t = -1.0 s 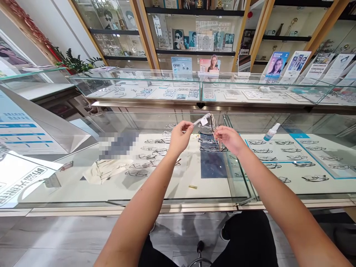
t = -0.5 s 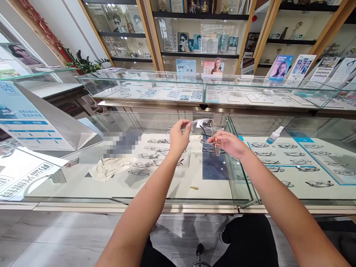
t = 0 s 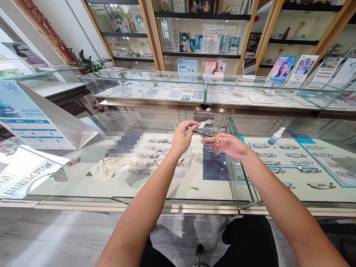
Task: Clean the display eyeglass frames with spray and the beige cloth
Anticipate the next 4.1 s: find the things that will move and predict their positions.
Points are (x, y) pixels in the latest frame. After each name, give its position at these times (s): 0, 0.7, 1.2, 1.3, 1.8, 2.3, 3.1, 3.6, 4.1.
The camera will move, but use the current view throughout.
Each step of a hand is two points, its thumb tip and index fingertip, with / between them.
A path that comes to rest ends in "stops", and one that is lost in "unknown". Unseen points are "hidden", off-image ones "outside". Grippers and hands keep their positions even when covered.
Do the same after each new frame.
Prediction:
thin metal eyeglass frames with tag: (212, 133) (217, 127) (222, 123) (222, 123) (232, 116) (245, 113) (248, 111) (297, 98) (299, 91)
left hand: (195, 126)/(199, 126) (206, 133)/(208, 130) (212, 139)/(216, 135) (213, 140)/(216, 137) (214, 139)/(215, 138) (226, 119)/(226, 108) (232, 106)/(228, 88) unknown
right hand: (216, 139)/(220, 143) (223, 132)/(226, 136) (227, 129)/(229, 134) (227, 129)/(229, 134) (233, 129)/(232, 130) (256, 124)/(255, 128) (255, 121)/(252, 123) (301, 100)/(290, 99) (289, 101)/(281, 103)

